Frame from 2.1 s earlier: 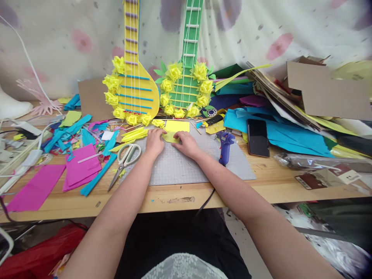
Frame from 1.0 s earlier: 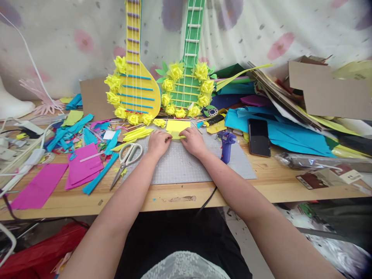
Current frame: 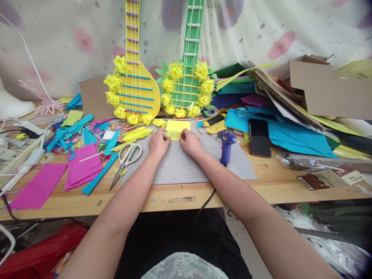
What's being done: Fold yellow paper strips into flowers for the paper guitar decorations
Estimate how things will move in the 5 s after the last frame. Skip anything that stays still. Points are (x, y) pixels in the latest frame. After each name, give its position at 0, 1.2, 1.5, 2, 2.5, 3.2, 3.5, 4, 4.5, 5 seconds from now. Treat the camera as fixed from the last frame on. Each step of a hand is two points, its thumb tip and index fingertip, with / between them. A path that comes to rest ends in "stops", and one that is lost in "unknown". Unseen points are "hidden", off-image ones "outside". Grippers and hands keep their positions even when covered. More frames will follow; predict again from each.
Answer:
left hand: (168, 138)/(166, 131) (169, 139)/(172, 139) (164, 140)/(170, 135) (174, 133)/(174, 124) (172, 135)/(178, 130) (166, 134)/(163, 127) (167, 132)/(167, 128) (169, 141)/(170, 132) (168, 141)/(171, 136) (170, 138)/(168, 133)
right hand: (182, 139)/(180, 137) (183, 139)/(179, 137) (184, 139)/(180, 137) (189, 136)/(187, 131) (190, 133)/(190, 128) (178, 133)/(182, 127) (180, 136)/(181, 126) (180, 141)/(174, 132) (184, 141)/(178, 135) (182, 138)/(181, 132)

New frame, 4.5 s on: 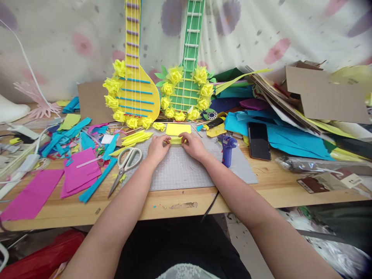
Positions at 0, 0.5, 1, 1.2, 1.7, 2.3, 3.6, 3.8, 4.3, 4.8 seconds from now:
left hand: (168, 145)/(171, 140) (170, 141)/(168, 136) (168, 142)/(165, 133) (169, 142)/(165, 134) (170, 141)/(172, 141) (168, 143)/(171, 141) (174, 144)/(171, 140) (171, 143)/(172, 140) (171, 146)/(171, 142) (170, 145)/(172, 139)

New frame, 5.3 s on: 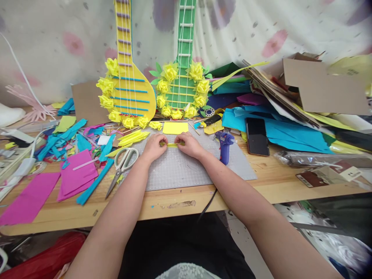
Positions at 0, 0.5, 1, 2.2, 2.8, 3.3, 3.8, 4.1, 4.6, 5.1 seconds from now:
yellow paper piece: (172, 145) (171, 145) (172, 147) (171, 136) (171, 136) (169, 136) stops
left hand: (164, 146)/(167, 145) (167, 146)/(167, 143) (170, 148)/(169, 145) (174, 135)/(166, 132) (174, 136)/(169, 133) (168, 135)/(159, 133) (173, 135)/(163, 132) (170, 134)/(161, 132) (156, 130)/(148, 130) (168, 133)/(157, 131)
right hand: (179, 145)/(176, 145) (175, 146)/(175, 145) (177, 147)/(174, 143) (174, 140)/(175, 133) (172, 141)/(175, 135) (173, 139)/(176, 138) (171, 137)/(175, 141) stops

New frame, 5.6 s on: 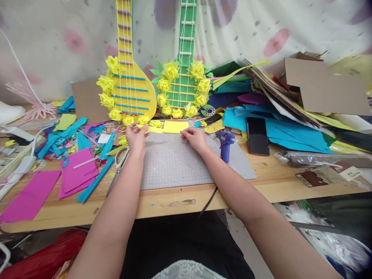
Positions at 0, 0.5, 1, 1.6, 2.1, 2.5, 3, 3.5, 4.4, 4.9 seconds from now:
yellow paper piece: (153, 129) (133, 132) hidden hidden hidden hidden hidden hidden hidden hidden
yellow paper piece: (176, 126) (176, 126) (173, 128) (171, 140) stops
left hand: (148, 125)/(138, 124) (125, 131)/(119, 127) (161, 142)/(163, 129) (164, 143)/(164, 137) (164, 138)/(159, 130) (165, 139)/(161, 131) (166, 139)/(166, 139) (169, 142)/(166, 138) (165, 142)/(165, 141) (166, 136)/(165, 135)
right hand: (180, 131)/(180, 134) (179, 136)/(179, 130) (185, 133)/(179, 131) (181, 140)/(177, 136) (183, 140)/(181, 133) (183, 140)/(183, 132) (183, 138)/(180, 138) (183, 141)/(181, 137) (183, 141)/(179, 136) (180, 139)/(174, 138)

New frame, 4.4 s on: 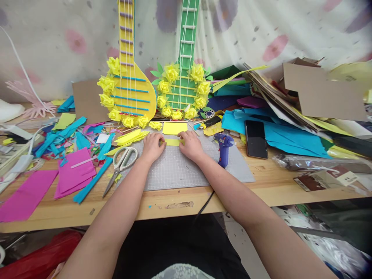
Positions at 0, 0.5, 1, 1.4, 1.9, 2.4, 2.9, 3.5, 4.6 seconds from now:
left hand: (164, 143)/(164, 142) (165, 137)/(164, 136) (168, 139)/(163, 128) (165, 143)/(165, 139) (165, 144)/(165, 143) (165, 145)/(167, 143) (167, 143)/(167, 142) (167, 143)/(166, 142) (164, 147)/(171, 136)
right hand: (182, 142)/(178, 138) (179, 140)/(173, 139) (176, 140)/(171, 140) (174, 144)/(172, 144) (173, 140)/(171, 136) (172, 140)/(172, 138) (172, 141)/(172, 139) (177, 141)/(175, 137) (181, 138)/(180, 130)

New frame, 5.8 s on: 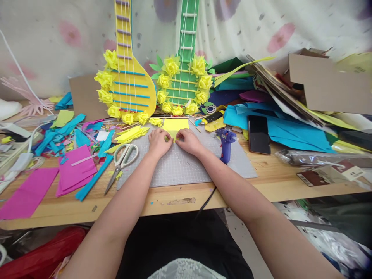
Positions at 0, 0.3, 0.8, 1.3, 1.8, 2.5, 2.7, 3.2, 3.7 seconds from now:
left hand: (172, 139)/(170, 140) (172, 139)/(170, 139) (173, 139)/(173, 138) (163, 141)/(172, 138) (160, 136)/(165, 131) (163, 136)/(163, 128) (164, 137)/(164, 130) (167, 133)/(165, 128) (167, 141)/(169, 139)
right hand: (177, 141)/(177, 139) (177, 140)/(176, 139) (177, 140)/(174, 139) (178, 140)/(174, 139) (185, 134)/(181, 130) (177, 142)/(172, 137) (180, 139)/(174, 136) (177, 139)/(170, 138) (175, 140)/(173, 141)

